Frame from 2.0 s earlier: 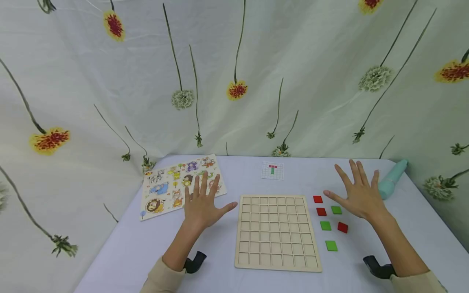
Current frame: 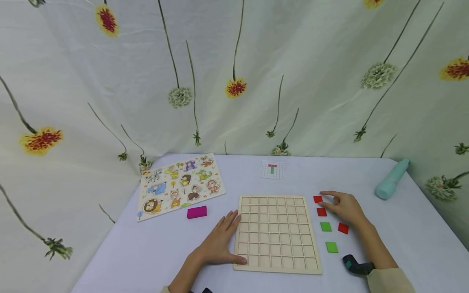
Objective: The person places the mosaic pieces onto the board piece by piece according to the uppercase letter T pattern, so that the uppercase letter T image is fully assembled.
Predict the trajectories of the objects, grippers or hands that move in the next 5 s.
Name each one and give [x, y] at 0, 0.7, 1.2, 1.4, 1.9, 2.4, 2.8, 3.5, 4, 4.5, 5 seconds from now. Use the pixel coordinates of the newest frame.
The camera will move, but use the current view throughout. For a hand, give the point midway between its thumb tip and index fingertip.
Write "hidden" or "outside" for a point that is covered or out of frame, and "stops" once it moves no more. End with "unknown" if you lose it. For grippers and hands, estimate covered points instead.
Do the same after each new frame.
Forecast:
red square mosaic tile: [318, 199] [318, 199] [314, 197] [307, 198] [286, 205] [282, 207] [270, 207] [264, 207] stops
right hand: [311, 198] [311, 200] [306, 198] [299, 199] [278, 206] [274, 208] [261, 207] [255, 207] [259, 208] [292, 211] [313, 210]

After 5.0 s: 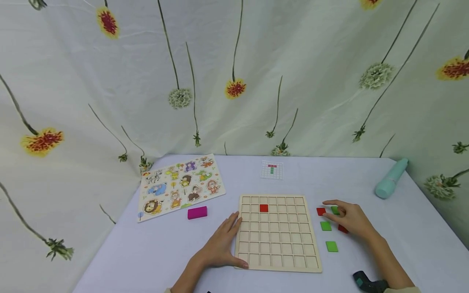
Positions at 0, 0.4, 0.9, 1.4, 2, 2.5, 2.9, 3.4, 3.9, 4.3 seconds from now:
red square mosaic tile: [321, 211] [321, 211] [322, 212] [321, 212] [307, 212] [288, 211] [277, 207] stops
right hand: [313, 210] [313, 212] [313, 213] [313, 213] [299, 213] [280, 211] [268, 207] stops

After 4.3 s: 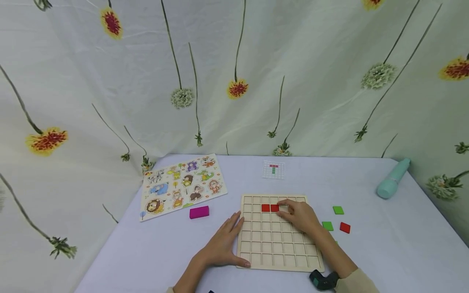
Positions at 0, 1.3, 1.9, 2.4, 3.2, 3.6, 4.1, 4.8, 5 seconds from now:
red square mosaic tile: [345, 228] [345, 228] [345, 228] [345, 228] [345, 226] [338, 221] [312, 218] [284, 211] [283, 207]
right hand: [267, 208] [329, 222] [336, 226] [335, 228] [336, 227] [329, 223] [302, 219] [275, 211] [274, 207]

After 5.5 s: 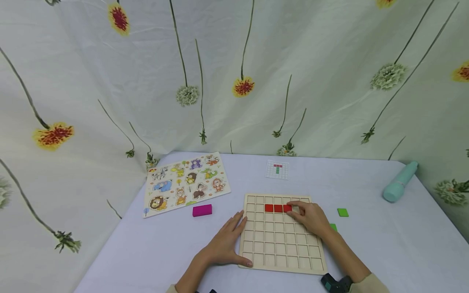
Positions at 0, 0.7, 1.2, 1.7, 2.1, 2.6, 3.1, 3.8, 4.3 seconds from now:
green square mosaic tile: [343, 212] [343, 212] [343, 212] [343, 212] [343, 212] [343, 213] [341, 211] [304, 217] [282, 217]
right hand: [277, 208] [282, 208] [310, 208] [331, 210] [332, 211] [334, 213] [332, 211] [294, 218] [272, 217]

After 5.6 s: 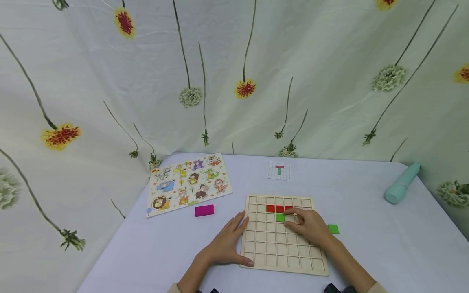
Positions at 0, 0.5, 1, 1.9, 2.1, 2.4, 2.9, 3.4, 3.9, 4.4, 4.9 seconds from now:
green square mosaic tile: [333, 230] [333, 230] [333, 230] [334, 230] [334, 229] [333, 227] [312, 226] [287, 223] [280, 226] stops
right hand: [274, 219] [300, 224] [323, 228] [324, 230] [325, 229] [324, 227] [303, 226] [278, 225] [272, 226] stops

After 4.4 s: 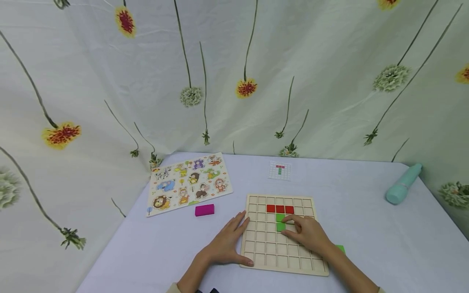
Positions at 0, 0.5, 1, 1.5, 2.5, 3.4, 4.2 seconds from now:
green square mosaic tile: [341, 248] [341, 248] [341, 248] [341, 248] [339, 246] [295, 239] [281, 237]
right hand: [272, 227] [273, 227] [290, 233] [325, 242] [328, 248] [285, 240] [270, 238]

